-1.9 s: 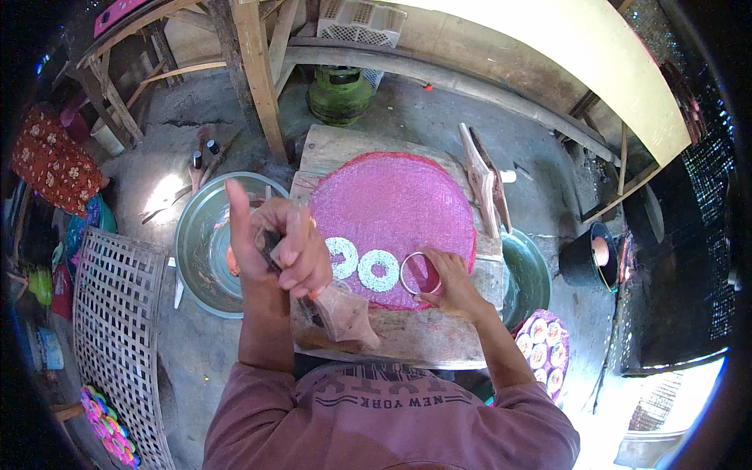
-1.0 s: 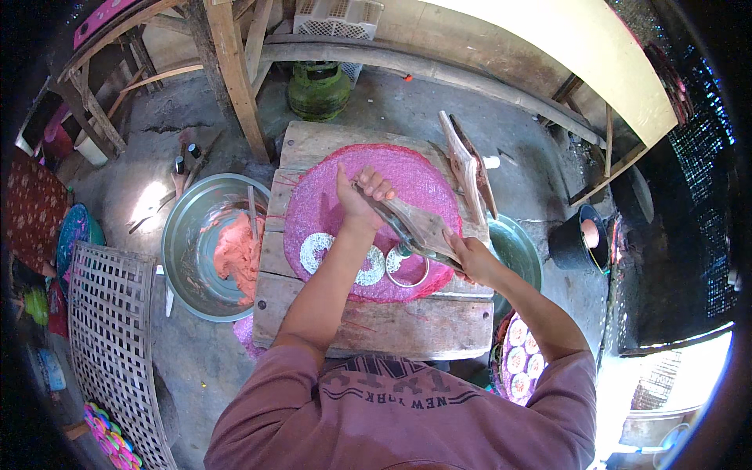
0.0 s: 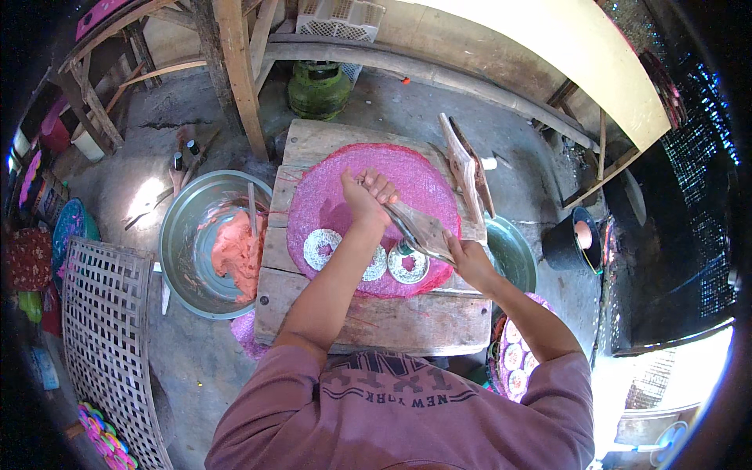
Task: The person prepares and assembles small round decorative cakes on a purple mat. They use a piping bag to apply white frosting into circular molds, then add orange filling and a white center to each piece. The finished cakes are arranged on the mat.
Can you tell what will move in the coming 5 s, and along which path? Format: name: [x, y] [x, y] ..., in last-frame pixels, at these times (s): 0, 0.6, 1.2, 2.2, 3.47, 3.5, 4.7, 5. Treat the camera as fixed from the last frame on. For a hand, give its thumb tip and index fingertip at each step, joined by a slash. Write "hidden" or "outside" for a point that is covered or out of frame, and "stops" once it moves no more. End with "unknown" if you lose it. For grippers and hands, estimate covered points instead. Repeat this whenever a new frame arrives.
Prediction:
white plastic ring mold: [408, 263] [408, 263] [409, 261] [409, 262] [436, 237] stops
wooden dough press barrel with green nozzle: [414, 240] [413, 237] [347, 280] [325, 294] [376, 298] [383, 297] [363, 130] [360, 106]
wooden press plunger with white piston: [423, 230] [418, 226] [355, 270] [340, 300] [386, 299] [393, 299] [455, 168] [409, 146]
left hand: [348, 165]/[366, 185] [350, 159]/[352, 179] [227, 146]/[254, 217] [264, 242]/[284, 311] [406, 322]/[402, 300] [406, 318]/[405, 296] [404, 147]/[411, 135] [376, 133]/[382, 117]
right hand: [446, 234]/[454, 266] [455, 220]/[419, 233] [421, 268]/[416, 237] [413, 287]/[422, 236] [427, 284]/[425, 290] [430, 276]/[427, 285] [513, 223]/[502, 217] [464, 284]/[465, 284]

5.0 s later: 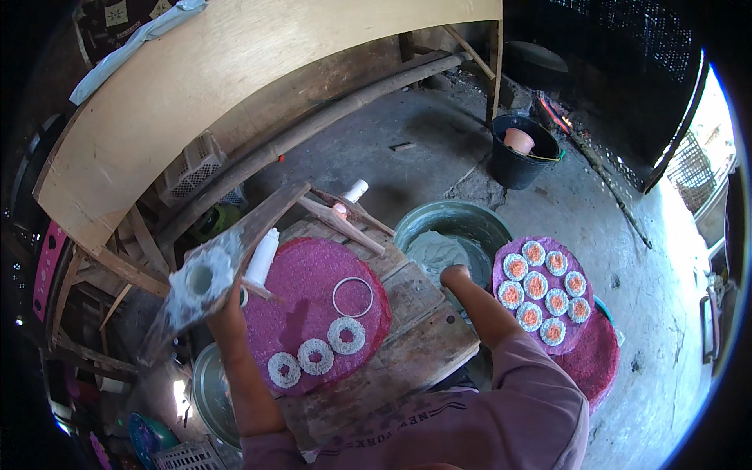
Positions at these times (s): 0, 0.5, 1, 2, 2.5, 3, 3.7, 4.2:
wooden dough press barrel with green nozzle: [202, 280] [258, 266] [276, 275] [213, 259] [190, 269] [187, 293] [298, 327] [301, 300]
wooden press plunger with white piston: [257, 268] [214, 287] [194, 283] [180, 323] [181, 337] [272, 319] [320, 289] [300, 265]
dough-covered spatula knife: hidden [415, 219] [303, 268] [248, 245] [322, 197] hidden hidden hidden
left hand: [227, 285]/[222, 269] [269, 263]/[253, 251] [273, 278]/[258, 269] [219, 259]/[193, 255] [205, 267]/[180, 258] [181, 290]/[192, 292] [322, 330]/[313, 310] [333, 318]/[326, 287]
right hand: [447, 283]/[449, 280] [466, 246]/[450, 239] [349, 274]/[319, 257] [298, 276]/[278, 255] [378, 240]/[368, 230] [417, 257]/[410, 264] [325, 305]/[317, 256] [333, 269]/[330, 287]

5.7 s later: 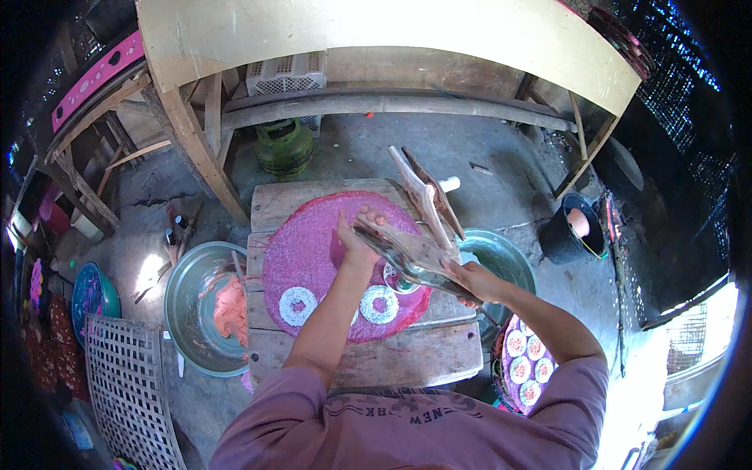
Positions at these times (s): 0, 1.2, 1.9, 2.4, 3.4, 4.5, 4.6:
white plastic ring mold: [402, 277] [402, 277] [403, 274] [404, 274] [361, 269] stops
wooden dough press barrel with green nozzle: [407, 268] [379, 238] [269, 344] [269, 345] [354, 250] [356, 254] [355, 247]
wooden press plunger with white piston: [416, 250] [383, 224] [279, 365] [280, 367] [359, 231] [361, 240] [361, 233]
left hand: [338, 208]/[361, 211] [280, 167]/[294, 189] [127, 292]/[184, 358] [131, 294]/[185, 359] [258, 182]/[283, 195] [279, 193]/[296, 207] [279, 185]/[293, 203]
right hand: [446, 258]/[460, 296] [422, 264]/[420, 256] [424, 268]/[409, 258] [425, 261]/[427, 262] [384, 220]/[394, 264] [381, 236]/[400, 268] [383, 228]/[399, 258]

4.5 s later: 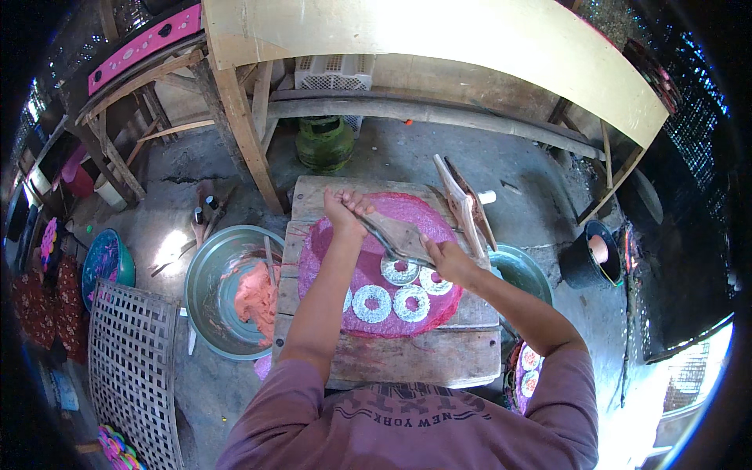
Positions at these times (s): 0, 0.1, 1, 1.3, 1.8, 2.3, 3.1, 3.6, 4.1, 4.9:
white plastic ring mold: [399, 268] [399, 268] [399, 268] [399, 268] [399, 266] [400, 266] [365, 265] stops
wooden dough press barrel with green nozzle: [396, 251] [397, 244] [351, 247] [301, 337] [294, 361] [294, 359] [285, 361] [287, 349] [390, 336] [407, 276]
wooden press plunger with white piston: [403, 239] [404, 233] [356, 238] [315, 348] [305, 369] [305, 368] [298, 368] [302, 349] [385, 316] [421, 259]
left hand: [326, 184]/[343, 200] [328, 177]/[341, 195] [215, 176]/[242, 213] [180, 288]/[236, 354] [222, 319]/[259, 369] [221, 320]/[261, 367] [217, 331]/[258, 375] [177, 302]/[232, 318] [400, 348]/[395, 328] [389, 300]/[382, 289]
right hand: [424, 236]/[435, 270] [426, 230]/[435, 260] [413, 259]/[407, 253] [422, 253]/[422, 253] [422, 259]/[410, 253] [420, 251]/[424, 250] [377, 246]/[380, 245] [368, 310]/[363, 304] [424, 332]/[418, 321] [419, 243]/[417, 218]

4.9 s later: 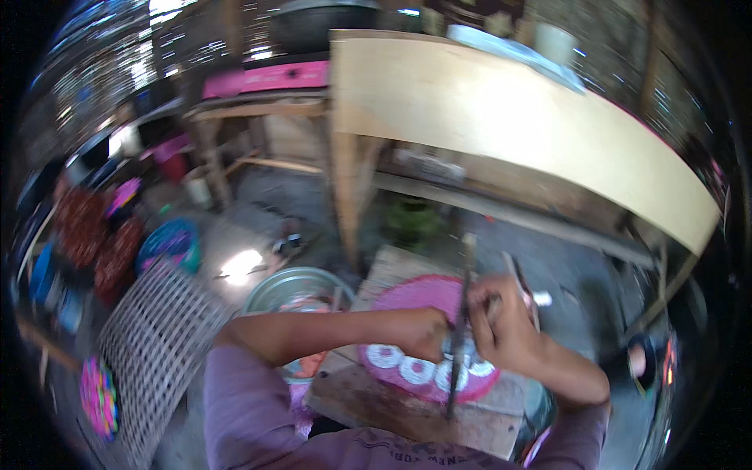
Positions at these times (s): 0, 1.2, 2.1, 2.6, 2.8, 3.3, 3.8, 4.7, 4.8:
wooden dough press barrel with green nozzle: [458, 341] [380, 233] [375, 267] [500, 304] [486, 289] [419, 272] [430, 290] [436, 245] [436, 245]
wooden press plunger with white piston: [475, 323] [414, 266] [440, 261] [458, 258] [429, 242] [353, 264] [358, 264] [371, 251] [371, 251]
dough-covered spatula knife: hidden [532, 406] [509, 422] [561, 355] [533, 327] [483, 307] [464, 308] [473, 281] [472, 284]
left hand: [436, 361]/[433, 352] [391, 241]/[393, 225] [419, 274]/[416, 259] [499, 301]/[497, 286] [492, 284]/[491, 272] [432, 290]/[435, 263] [438, 301]/[432, 272] [444, 256]/[442, 229] [444, 256]/[443, 229]
right hand: [476, 312]/[479, 292] [536, 411]/[536, 412] [518, 416]/[519, 413] [592, 387]/[578, 377] [566, 351]/[559, 330] [529, 335]/[517, 310] [498, 328]/[485, 301] [483, 325]/[483, 303] [480, 329]/[479, 307]

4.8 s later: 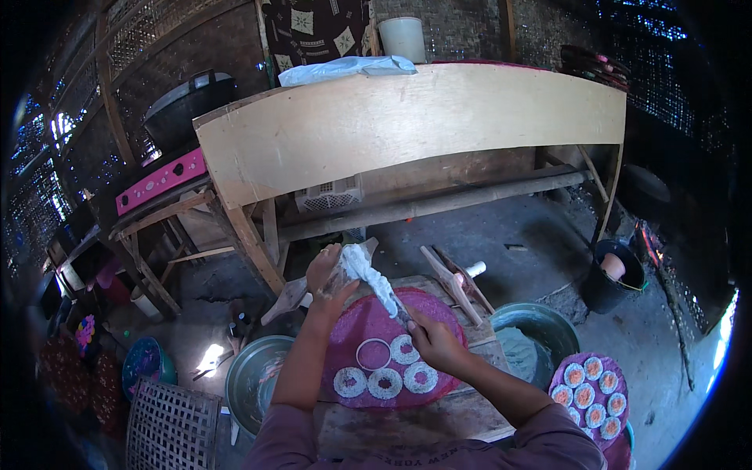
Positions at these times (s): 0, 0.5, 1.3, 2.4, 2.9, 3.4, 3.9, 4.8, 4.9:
wooden dough press barrel with green nozzle: [343, 269] [267, 250] [351, 349] [349, 317] [365, 334] [379, 328] [368, 338] [304, 352] [288, 386]
wooden press plunger with white piston: [290, 298] [317, 290] [421, 317] [380, 281] [376, 309] [383, 309] [371, 321] [309, 347] [297, 388]
left hand: [356, 274]/[342, 252] [284, 257]/[281, 249] [366, 355]/[360, 335] [274, 246]/[324, 222] [304, 295]/[322, 291] [321, 296]/[336, 294] [308, 299]/[324, 300] [216, 315]/[232, 336] [200, 341]/[226, 368]
right hand: [410, 324]/[402, 305] [522, 367]/[527, 364] [417, 310]/[408, 291] [418, 278]/[397, 348] [386, 307]/[397, 336] [399, 308]/[419, 336] [388, 323]/[404, 349] [402, 343]/[385, 339] [408, 348]/[394, 349]

